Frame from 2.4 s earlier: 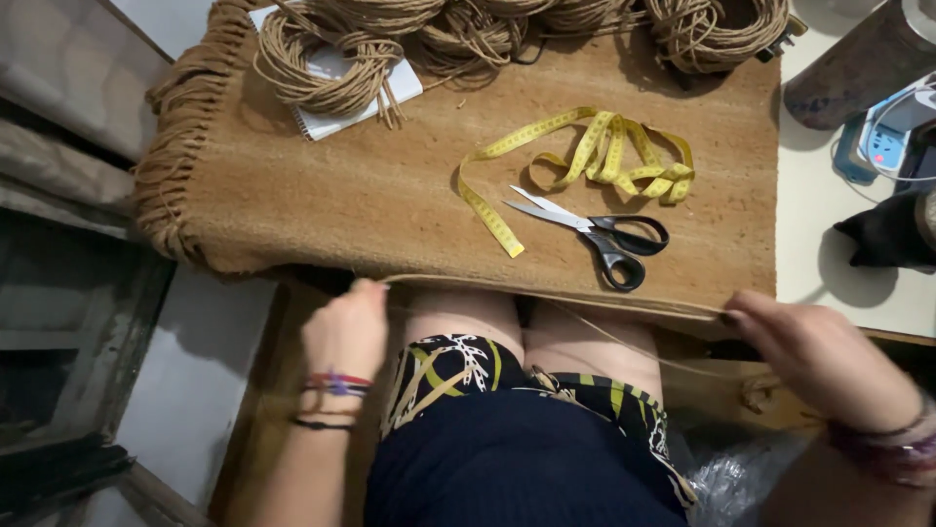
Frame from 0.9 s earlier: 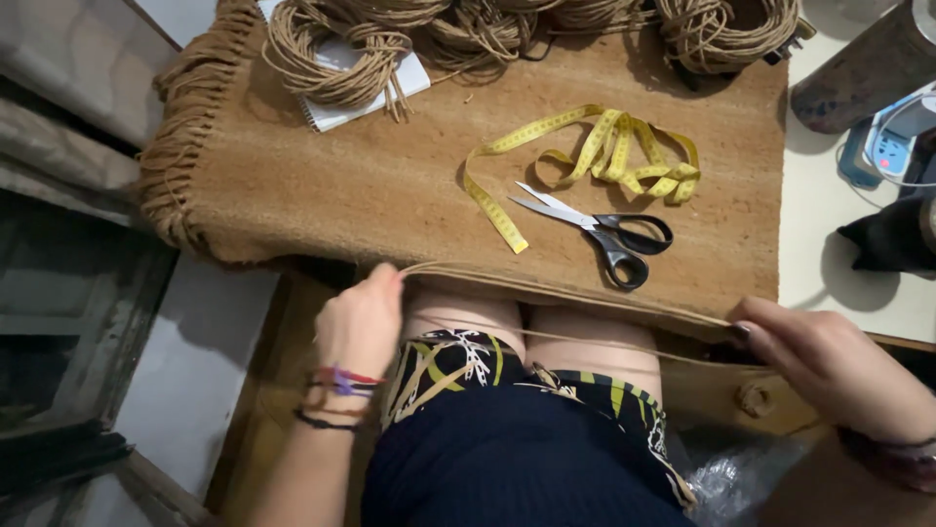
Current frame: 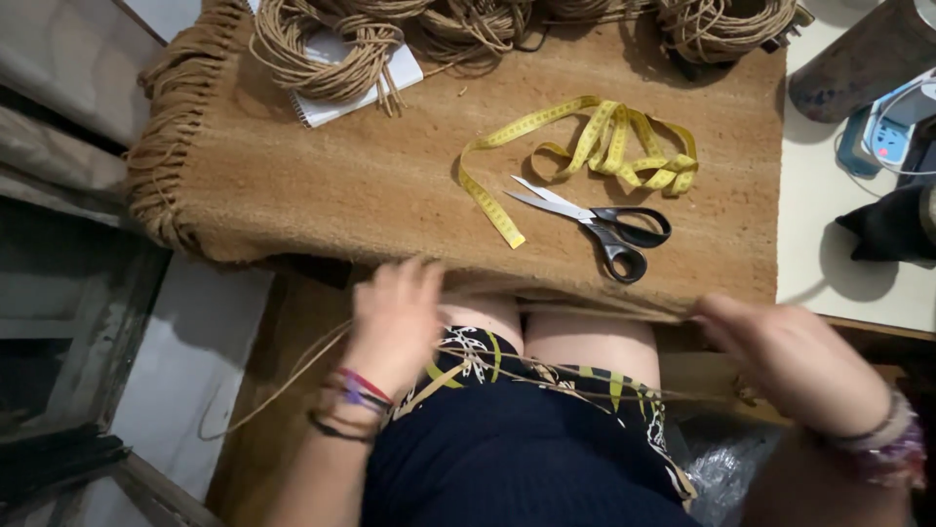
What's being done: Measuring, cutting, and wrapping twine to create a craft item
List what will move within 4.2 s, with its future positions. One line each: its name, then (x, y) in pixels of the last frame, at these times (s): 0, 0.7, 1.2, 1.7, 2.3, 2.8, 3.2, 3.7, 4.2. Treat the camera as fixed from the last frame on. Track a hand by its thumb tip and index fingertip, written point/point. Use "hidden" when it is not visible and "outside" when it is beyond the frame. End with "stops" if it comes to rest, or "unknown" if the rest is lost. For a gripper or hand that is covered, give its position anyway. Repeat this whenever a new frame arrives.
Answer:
bunch of long twine strands: (556, 299) (556, 283) (570, 285) (591, 348) (551, 288) (571, 279) (598, 346) (565, 291) (562, 283)
left hand: (434, 322)/(435, 263) (404, 307)/(413, 288) (454, 282)/(450, 292) (599, 385)/(607, 299) (458, 302)/(451, 252) (420, 276)/(409, 292) (610, 369)/(595, 343) (452, 311)/(450, 261) (423, 280)/(418, 296)
right hand: (702, 335)/(698, 324) (713, 335)/(705, 316) (693, 314)/(701, 323) (606, 362)/(607, 352) (665, 358)/(660, 325) (734, 311)/(744, 321) (603, 349)/(627, 345) (707, 323)/(711, 324) (706, 315)/(721, 324)

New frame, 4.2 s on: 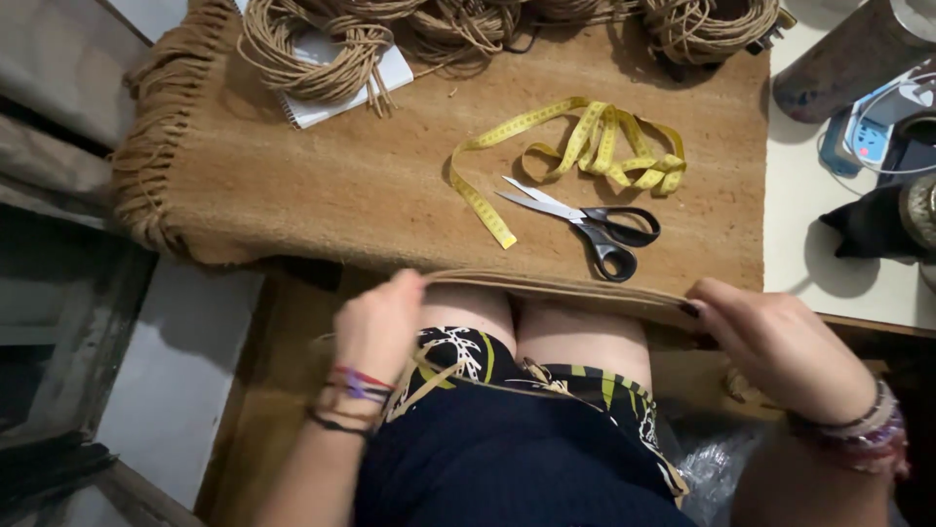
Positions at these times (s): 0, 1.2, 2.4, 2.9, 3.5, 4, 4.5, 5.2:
black-handled scissors: (588, 222) (588, 222) (588, 222) (592, 222) (646, 257) (551, 302) (568, 311) (604, 222)
bunch of long twine strands: (556, 284) (593, 328) (547, 281) (553, 279) (433, 233) (508, 292) (534, 325) (526, 284)
left hand: (417, 283)/(412, 298) (614, 374)/(604, 282) (423, 293)/(430, 289) (527, 299)/(537, 311) (410, 257)/(426, 274) (476, 313)/(476, 326) (511, 339)/(511, 371) (503, 306)/(503, 329)
right hand: (698, 315)/(712, 324) (604, 336)/(616, 335) (668, 309)/(681, 316) (646, 242)/(644, 214) (630, 323)/(623, 269) (577, 362)/(526, 321) (593, 354)/(526, 334) (560, 291)/(548, 281)

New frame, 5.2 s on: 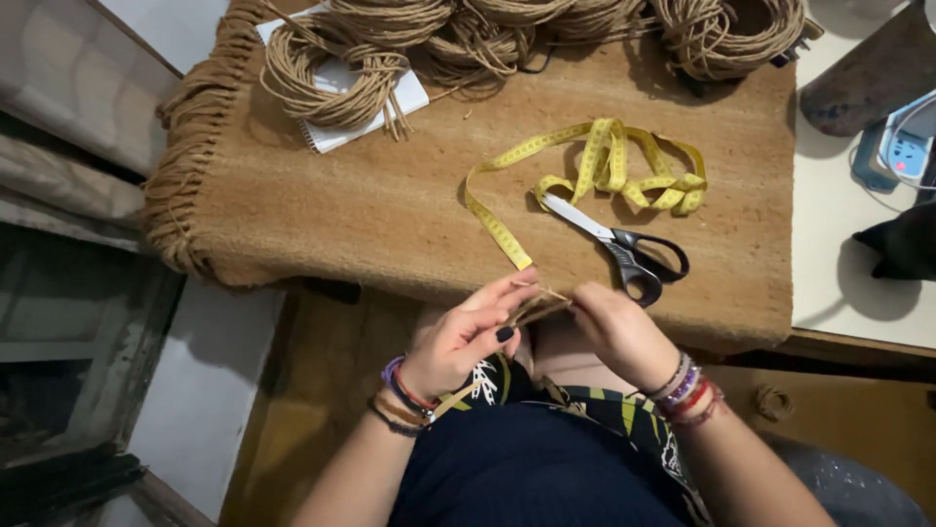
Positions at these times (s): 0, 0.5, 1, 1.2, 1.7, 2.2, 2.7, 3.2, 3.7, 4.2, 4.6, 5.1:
bunch of long twine strands: (535, 306) (546, 301) (548, 303) (547, 302) (511, 293) (526, 304) (538, 306) (587, 354) (572, 317) (603, 353) (557, 310) (601, 364)
left hand: (510, 331)/(510, 353) (526, 320)/(545, 328) (538, 321)/(556, 329) (537, 320)/(549, 338) (510, 297)/(530, 308) (522, 289)/(546, 286) (515, 267)/(531, 277) (588, 363)/(577, 345) (459, 299)/(439, 302) (591, 358)/(576, 360) (406, 294)/(392, 305) (580, 370)/(565, 372)
right hand: (571, 311)/(559, 301) (581, 280)/(567, 264) (549, 284)/(539, 283) (545, 295)/(540, 299) (579, 304)/(555, 279) (548, 334)/(579, 325) (562, 332)/(556, 365) (594, 350)/(588, 361) (705, 368)/(708, 369) (619, 364)/(633, 368) (737, 367)/(718, 336) (635, 371)/(640, 372)

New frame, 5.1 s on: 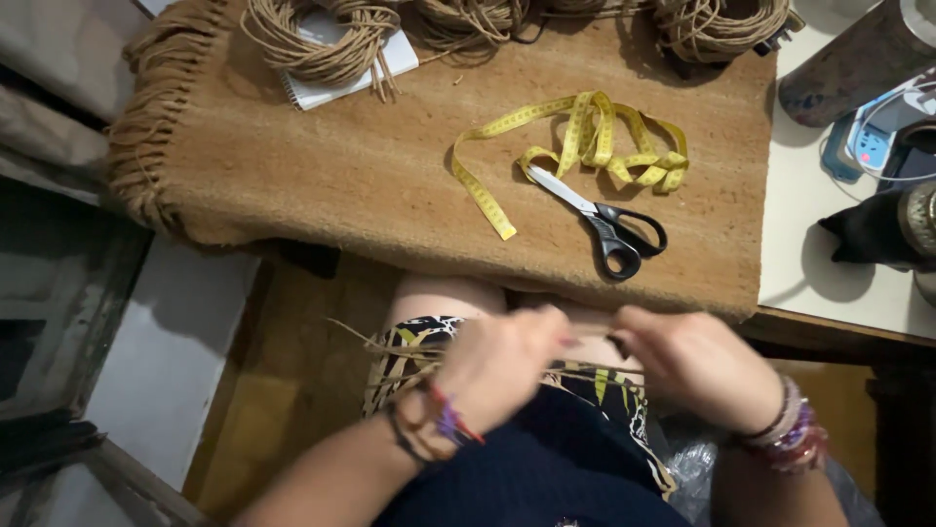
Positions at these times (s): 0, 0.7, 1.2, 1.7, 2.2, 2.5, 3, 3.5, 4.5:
bunch of long twine strands: (589, 334) (602, 350) (526, 258) (590, 323) (547, 267) (592, 315) (541, 270) (574, 271) (550, 260)
left hand: (570, 338)/(554, 340) (612, 386)/(618, 293) (393, 236)/(380, 252) (597, 335)/(574, 323) (422, 262)/(450, 234) (576, 316)/(561, 319) (420, 279)/(410, 223) (452, 259)/(437, 269) (393, 246)/(381, 257)
right hand: (621, 342)/(625, 344) (596, 353)/(600, 341) (664, 310)/(668, 317) (603, 341)/(602, 333) (680, 322)/(676, 310) (629, 328)/(622, 323) (674, 314)/(679, 319) (710, 299)/(718, 318) (716, 305)/(726, 321)

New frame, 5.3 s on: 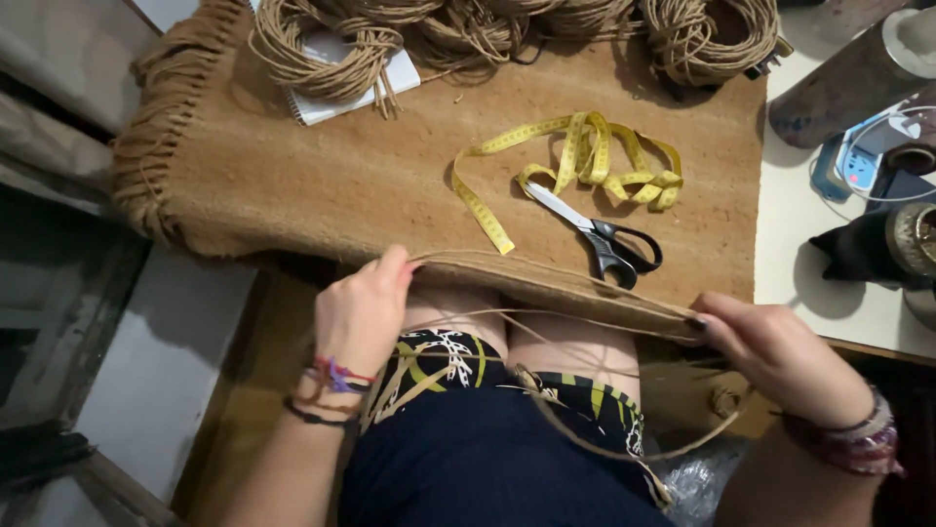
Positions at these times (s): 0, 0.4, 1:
bunch of long twine strands: (553, 281) (589, 329) (523, 248)
left hand: (413, 269)/(399, 275) (585, 330)/(570, 333) (364, 250)/(365, 237)
right hand: (701, 327)/(707, 339) (598, 336)/(597, 338) (662, 316)/(679, 322)

